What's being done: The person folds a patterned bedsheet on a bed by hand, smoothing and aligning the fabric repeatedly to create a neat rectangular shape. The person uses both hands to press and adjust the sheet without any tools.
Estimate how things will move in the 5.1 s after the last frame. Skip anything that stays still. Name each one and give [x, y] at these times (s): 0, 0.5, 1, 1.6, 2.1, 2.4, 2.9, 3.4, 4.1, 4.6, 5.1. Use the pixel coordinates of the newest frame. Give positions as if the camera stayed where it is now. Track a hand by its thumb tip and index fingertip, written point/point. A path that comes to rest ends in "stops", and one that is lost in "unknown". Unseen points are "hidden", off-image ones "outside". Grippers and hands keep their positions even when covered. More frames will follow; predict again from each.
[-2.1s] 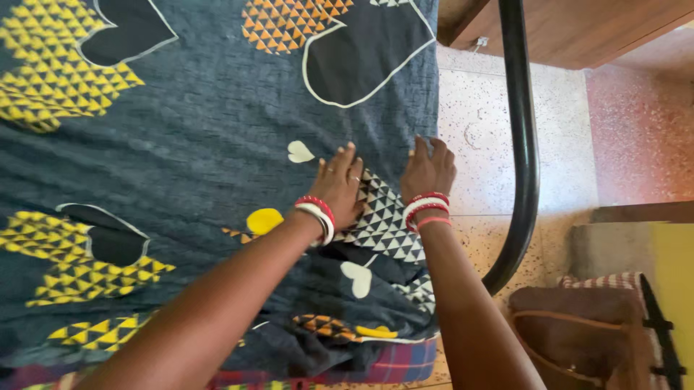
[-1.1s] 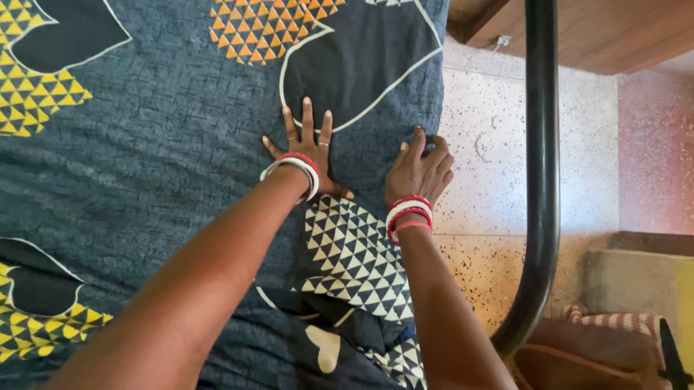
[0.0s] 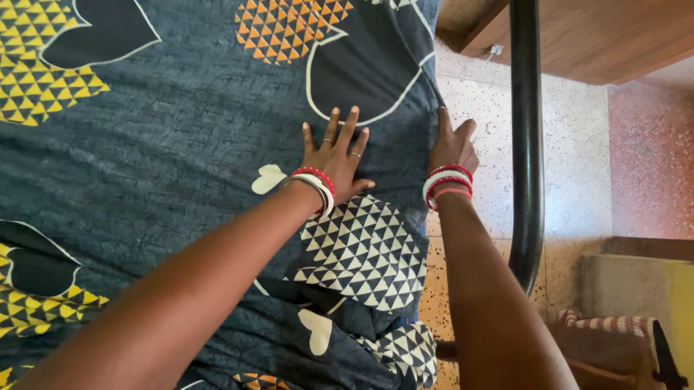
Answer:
dark blue heart-patterned bedsheet: [201, 157] [197, 150] [199, 152] [203, 142] [210, 124] [208, 133] [214, 132] [218, 129] [219, 134] [223, 155] [217, 174]
left hand: [372, 184]/[364, 131] [361, 117]/[346, 75] [354, 93]/[329, 57] [352, 122]/[329, 86] [358, 128]/[337, 92] [360, 129]/[339, 93] [363, 133]/[341, 98] stops
right hand: [450, 141]/[444, 111] [379, 117]/[398, 87] [397, 85]/[424, 60] [406, 78]/[424, 50] [429, 74]/[438, 67] [440, 76]/[442, 82] [462, 54]/[474, 44] [443, 33]/[454, 22] [410, 44]/[445, 33] [396, 161]/[429, 143] [390, 175]/[425, 158]

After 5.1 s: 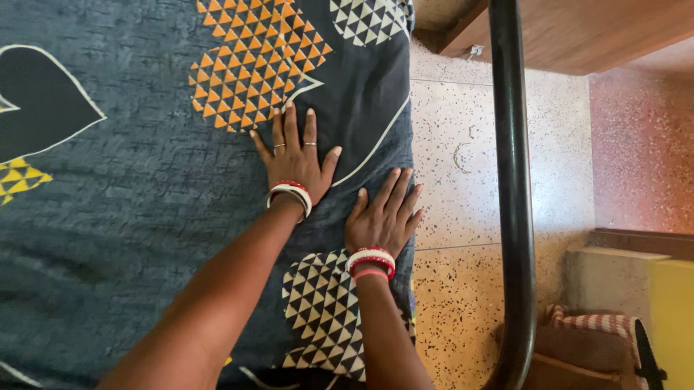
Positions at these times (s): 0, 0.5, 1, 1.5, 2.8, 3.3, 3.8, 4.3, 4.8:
dark blue heart-patterned bedsheet: [179, 200] [158, 201] [149, 177] [146, 177] [152, 186] [156, 183] [158, 178] [161, 183] [175, 217]
left hand: [336, 150]/[308, 111] [305, 211]/[310, 176] [243, 207]/[234, 167] unknown
right hand: [364, 189]/[399, 169] [367, 183]/[403, 163] [375, 167]/[408, 148] [238, 259]/[267, 222] [213, 258]/[235, 212] [312, 202]/[355, 183] [163, 242]/[201, 203] [223, 245]/[252, 206] [327, 299]/[364, 268]

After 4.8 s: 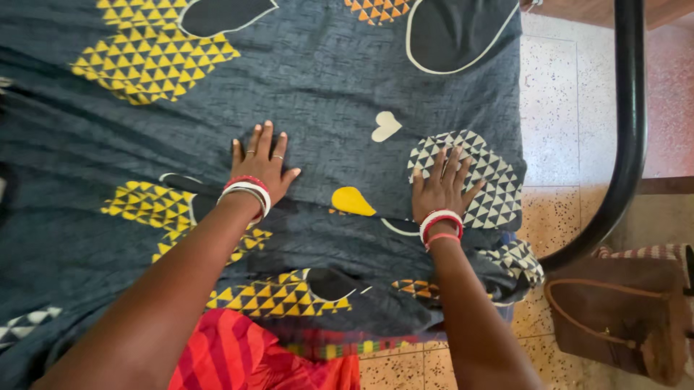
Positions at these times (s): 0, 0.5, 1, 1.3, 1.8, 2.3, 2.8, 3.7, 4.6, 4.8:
dark blue heart-patterned bedsheet: [298, 97] [302, 110] [272, 107] [272, 105] [277, 101] [280, 97] [278, 99] [282, 108] [275, 114] [274, 116]
left hand: [297, 169]/[281, 131] [271, 207]/[255, 168] [307, 211]/[291, 170] [300, 210]/[278, 169] [297, 202]/[280, 168] [300, 202]/[281, 165] [298, 202]/[279, 167] [256, 212]/[238, 172] [229, 220]/[232, 208] [227, 221]/[232, 207]
right hand: [414, 169]/[443, 147] [312, 224]/[338, 193] [361, 207]/[374, 178] [362, 204]/[388, 179] [331, 214]/[366, 185] [351, 194]/[389, 174] [354, 189]/[392, 168] [343, 214]/[377, 194] [302, 242]/[330, 214] [302, 242]/[330, 217]

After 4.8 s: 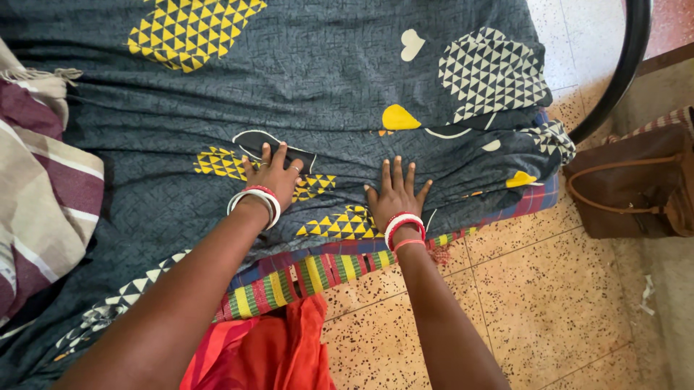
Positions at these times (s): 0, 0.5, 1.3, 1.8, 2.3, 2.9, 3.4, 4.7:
dark blue heart-patterned bedsheet: [320, 70] [319, 69] [312, 80] [317, 102] [306, 104] [297, 102] [301, 107] [302, 111]
left hand: [296, 181]/[296, 168] [302, 180]/[298, 169] [304, 206]/[299, 178] [201, 220]/[166, 198] [200, 224]/[165, 199] [199, 223]/[163, 201] [204, 220]/[168, 197] [206, 221]/[169, 197]
right hand: [368, 188]/[389, 160] [367, 188]/[387, 157] [318, 189]/[337, 161] [349, 171]/[363, 148] [243, 204]/[260, 166] [324, 166]/[340, 145] [251, 205]/[264, 169] [312, 187]/[331, 158]

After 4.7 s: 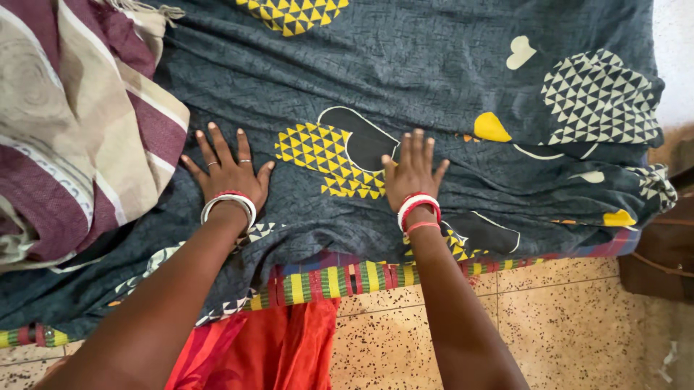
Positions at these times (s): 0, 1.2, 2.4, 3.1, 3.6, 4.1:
dark blue heart-patterned bedsheet: [401, 76] [402, 59] [413, 26] [423, 32] [428, 44] [421, 71]
left hand: [269, 164]/[237, 129] [292, 155]/[269, 120] [285, 123]/[253, 92] [282, 127]/[269, 98] [271, 135]/[281, 122] [297, 190]/[294, 180]
right hand: [385, 158]/[409, 133] [399, 134]/[427, 117] [401, 75]/[420, 41] [380, 127]/[383, 88] [390, 158]/[382, 144] [396, 200]/[397, 191]

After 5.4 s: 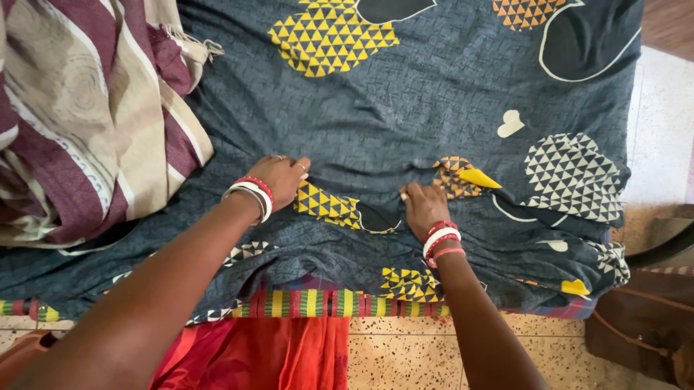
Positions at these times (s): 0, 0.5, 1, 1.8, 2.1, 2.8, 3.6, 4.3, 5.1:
dark blue heart-patterned bedsheet: [407, 117] [406, 108] [413, 95] [415, 91] [410, 92] [407, 103] [406, 117] stops
left hand: [300, 177]/[298, 173] [300, 177]/[291, 140] [303, 171]/[274, 115] [306, 167]/[275, 111] [310, 163]/[278, 108] [319, 158]/[286, 106] [319, 153]/[290, 100] unknown
right hand: [405, 196]/[404, 193] [380, 169]/[384, 160] [366, 158]/[376, 130] [386, 158]/[408, 133] [383, 161]/[411, 141] [408, 169]/[440, 159] [402, 173]/[433, 160] [407, 178]/[432, 163] [376, 170]/[396, 150]

